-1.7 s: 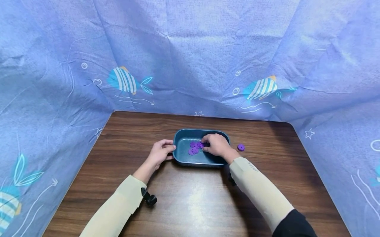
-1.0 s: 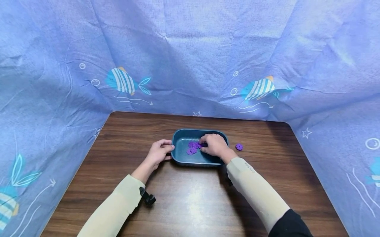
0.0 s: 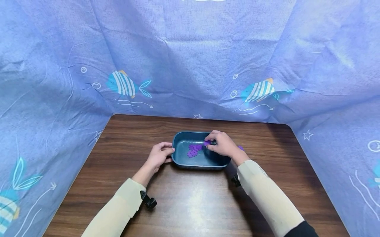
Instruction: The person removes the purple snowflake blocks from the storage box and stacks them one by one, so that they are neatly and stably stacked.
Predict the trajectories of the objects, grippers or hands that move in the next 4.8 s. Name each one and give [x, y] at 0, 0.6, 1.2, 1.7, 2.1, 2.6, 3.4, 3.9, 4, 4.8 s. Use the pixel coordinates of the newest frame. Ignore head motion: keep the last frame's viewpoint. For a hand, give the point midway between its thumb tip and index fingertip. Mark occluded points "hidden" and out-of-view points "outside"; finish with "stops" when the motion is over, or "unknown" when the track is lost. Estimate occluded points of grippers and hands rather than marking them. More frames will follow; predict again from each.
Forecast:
purple snowflake block: [207, 144] [218, 139] [231, 141] [237, 146] [239, 148] stops
right hand: [206, 144] [217, 140] [232, 141] [239, 147] [242, 149] [241, 149] [242, 150] [236, 142] [233, 140] [205, 141]

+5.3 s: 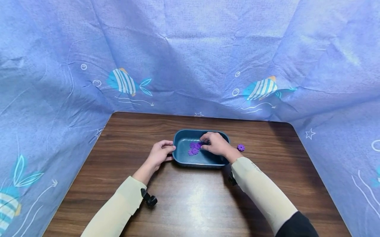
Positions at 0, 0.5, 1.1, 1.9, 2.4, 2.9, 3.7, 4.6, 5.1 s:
purple snowflake block: [200, 145] [200, 146] [200, 146] [201, 146] [201, 145] [205, 143] [212, 139] [228, 136] [237, 141]
right hand: [200, 145] [199, 147] [198, 148] [198, 148] [198, 147] [202, 144] [210, 141] [226, 137] [237, 140]

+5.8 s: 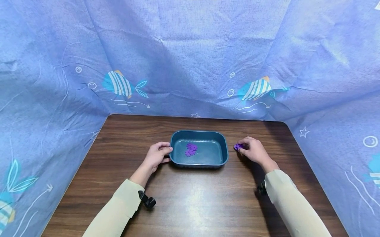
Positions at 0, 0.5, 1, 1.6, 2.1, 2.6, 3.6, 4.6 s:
right hand: [240, 147] [238, 147] [238, 147] [238, 147] [234, 140] [217, 137] [194, 147] [192, 148]

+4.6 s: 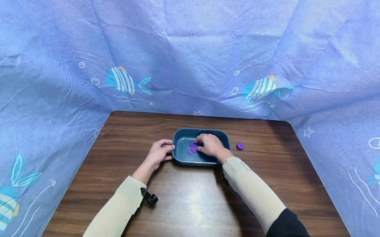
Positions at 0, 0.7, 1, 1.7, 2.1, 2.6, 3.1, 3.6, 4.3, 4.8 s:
purple snowflake block: [195, 145] [196, 145] [201, 141] [214, 137] [223, 137] [231, 137] [239, 141] [240, 145] stops
right hand: [195, 146] [196, 145] [199, 143] [213, 138] [222, 137] [231, 138] [240, 142] [242, 145] stops

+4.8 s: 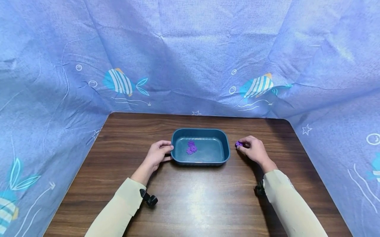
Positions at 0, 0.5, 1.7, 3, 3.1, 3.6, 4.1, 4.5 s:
right hand: [240, 145] [235, 140] [199, 143] [193, 149] [193, 149] [192, 150] [193, 149] [195, 147]

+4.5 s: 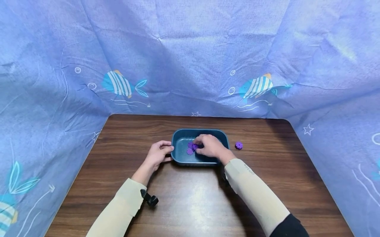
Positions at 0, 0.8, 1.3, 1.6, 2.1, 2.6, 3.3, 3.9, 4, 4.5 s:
purple snowflake block: [195, 147] [204, 140] [213, 135] [220, 136] [233, 137] [239, 142] stops
right hand: [194, 148] [204, 141] [214, 136] [221, 136] [233, 137] [241, 142] [241, 145] stops

